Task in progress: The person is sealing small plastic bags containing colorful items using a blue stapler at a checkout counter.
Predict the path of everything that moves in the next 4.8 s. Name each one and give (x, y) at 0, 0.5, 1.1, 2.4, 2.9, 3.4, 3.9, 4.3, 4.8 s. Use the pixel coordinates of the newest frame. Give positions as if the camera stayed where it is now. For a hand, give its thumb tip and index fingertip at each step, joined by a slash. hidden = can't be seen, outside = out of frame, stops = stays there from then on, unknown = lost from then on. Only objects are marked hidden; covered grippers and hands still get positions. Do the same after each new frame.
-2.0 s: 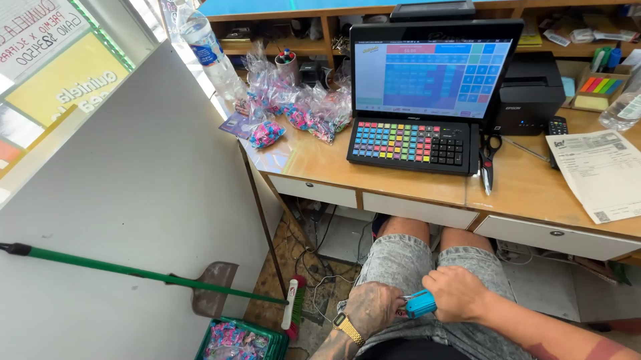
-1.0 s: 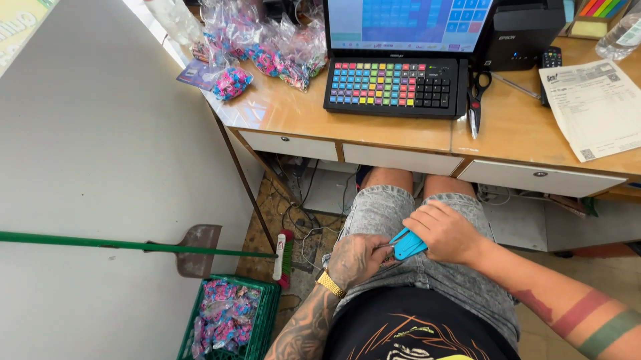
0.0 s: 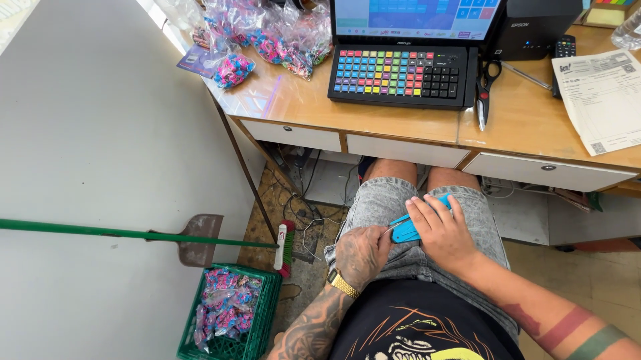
blue stapler: (417, 223) (434, 216) (418, 230) (437, 229) (408, 234) (362, 215) (372, 228) (530, 250) (447, 235)
small clear bag of multicolored items: (388, 251) (386, 249) (390, 250) (383, 249) (389, 255) (397, 263) (402, 258) (397, 260) (409, 258)
left hand: (390, 235)/(386, 234) (388, 234)/(389, 230) (386, 253)/(382, 244) (362, 241)/(357, 252) (428, 247)/(420, 227) (400, 231)/(395, 219) (382, 236)/(386, 220) (430, 265)/(432, 246) (396, 222)/(404, 215)
right hand: (426, 221)/(407, 202) (417, 225)/(416, 210) (400, 235)/(397, 226) (425, 232)/(420, 219) (402, 230)/(401, 211) (398, 237)/(389, 212) (448, 233)/(430, 224) (535, 254)/(537, 229) (470, 242)/(464, 223)

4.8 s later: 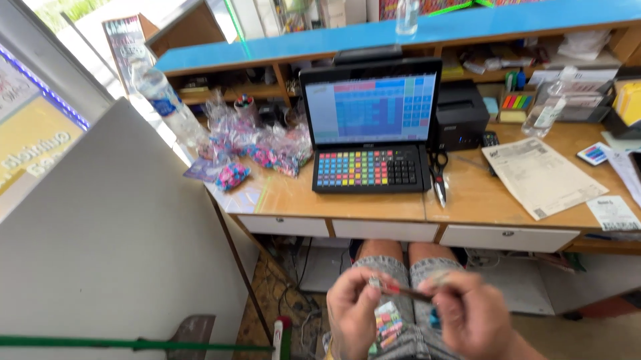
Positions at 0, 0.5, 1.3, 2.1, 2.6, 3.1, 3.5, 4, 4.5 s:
blue stapler: (421, 294) (436, 300) (423, 305) (433, 314) (430, 315) (420, 304) (420, 304) (422, 287) (514, 298)
left hand: (376, 285)/(384, 280) (377, 279)/(380, 267) (380, 277)/(378, 261) (397, 305)/(380, 290) (399, 310)/(382, 293) (379, 275)/(370, 264) (378, 272)/(371, 260) (412, 285)/(402, 264) (488, 340)/(475, 305)
right hand: (441, 298)/(434, 282) (465, 327)/(480, 304) (449, 345)/(457, 319) (461, 338)/(465, 315) (455, 344)/(462, 322) (439, 342)/(447, 316) (439, 341)/(449, 322) (435, 300)/(431, 252) (578, 270)/(542, 259)

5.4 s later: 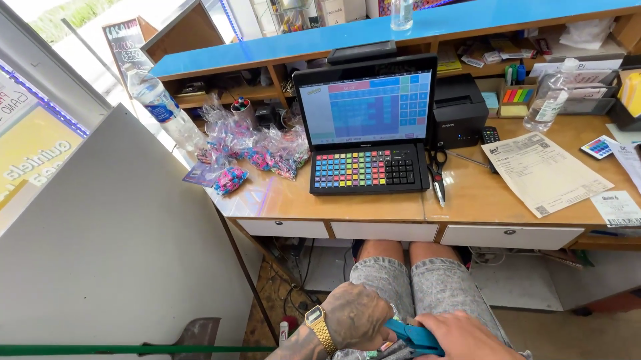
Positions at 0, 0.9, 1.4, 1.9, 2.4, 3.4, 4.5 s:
blue stapler: (416, 338) (440, 314) (399, 280) (399, 301) (379, 292) (358, 302) (372, 306)
small clear bag of multicolored items: (383, 349) (383, 349) (353, 326) (348, 314) (341, 314) (321, 322) (320, 324)
left hand: (395, 338)/(368, 329) (428, 341)/(425, 342) (355, 325)/(355, 332) (350, 312)/(353, 314) (347, 310)/(351, 309) stops
right hand: (409, 354)/(407, 324) (426, 300)/(418, 296) (396, 295)/(387, 283) (395, 312)/(390, 302) (388, 295)/(370, 287) (365, 313)/(353, 303) (372, 320)/(374, 297)

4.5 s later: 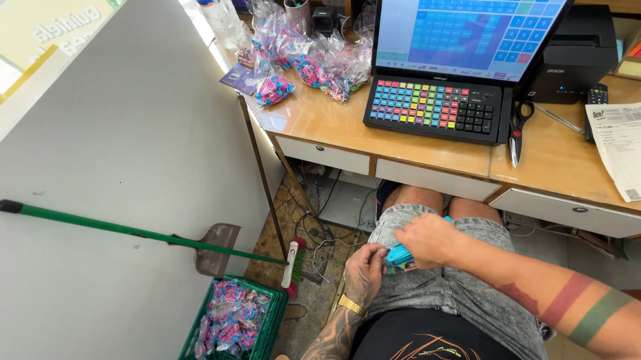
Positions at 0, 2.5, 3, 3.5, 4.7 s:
blue stapler: (407, 250) (538, 218) hidden hidden (576, 144)
small clear bag of pink and blue items: (272, 88) (272, 88) (274, 86) (275, 75) (414, 255)
left hand: (382, 250)/(384, 249) (317, 221)/(313, 218) (255, 66)/(244, 80) (255, 69)/(256, 68) (394, 244)/(388, 244)
right hand: (404, 263)/(411, 243) (538, 234)/(526, 218) unknown

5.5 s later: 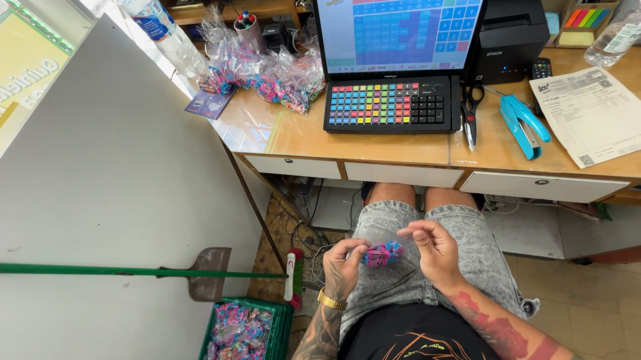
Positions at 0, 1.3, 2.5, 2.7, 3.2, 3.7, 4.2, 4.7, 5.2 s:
blue stapler: (524, 125) (524, 125) (524, 125) (524, 125) (524, 125) (524, 125) (518, 116) (465, 216) (419, 245)
small clear bag of pink and blue items: (381, 252) (377, 244) (382, 250) (381, 251) (392, 254) (403, 256) (399, 258) stops
left hand: (365, 245)/(367, 242) (359, 236)/(360, 235) (355, 240)/(350, 231) (355, 236)/(349, 230) (387, 251)/(384, 253) (399, 252)/(393, 250) (403, 255)/(388, 259) (402, 251)/(385, 257) (395, 249)/(389, 251)
right hand: (416, 233)/(408, 227) (409, 227)/(397, 218) (415, 238)/(421, 230) (409, 241)/(400, 233) (408, 249)/(400, 244) (414, 254)/(403, 247) (520, 137)/(534, 133) (438, 230)/(439, 221) (412, 254)/(407, 237)

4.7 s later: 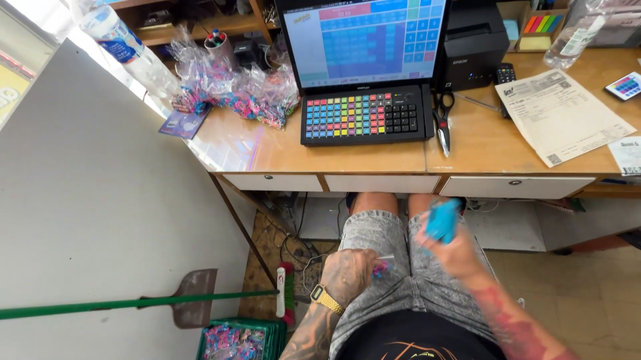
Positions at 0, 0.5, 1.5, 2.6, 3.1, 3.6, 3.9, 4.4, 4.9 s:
blue stapler: (443, 221) (402, 253) (397, 260) (393, 258) (397, 251) (374, 246) (366, 254) (365, 262) (409, 230)
small clear bag of pink and blue items: (382, 266) (379, 268) (379, 270) (375, 268) (363, 267) (362, 270) (359, 273) (348, 272) (367, 262)
left hand: (385, 260)/(369, 268) (378, 258)/(372, 261) (376, 262)/(373, 268) (378, 260)/(364, 269) (346, 259)/(350, 257) (349, 257)/(351, 254) (345, 260)/(350, 251) (344, 259)/(350, 254) (355, 268)/(351, 254)
right hand: (418, 237)/(419, 227) (395, 262)/(390, 246) (419, 253)/(411, 245) (391, 266)/(382, 250) (395, 260)/(386, 244) (386, 251)/(377, 236) (381, 264)/(369, 241) (385, 255)/(373, 244) (401, 246)/(403, 225)

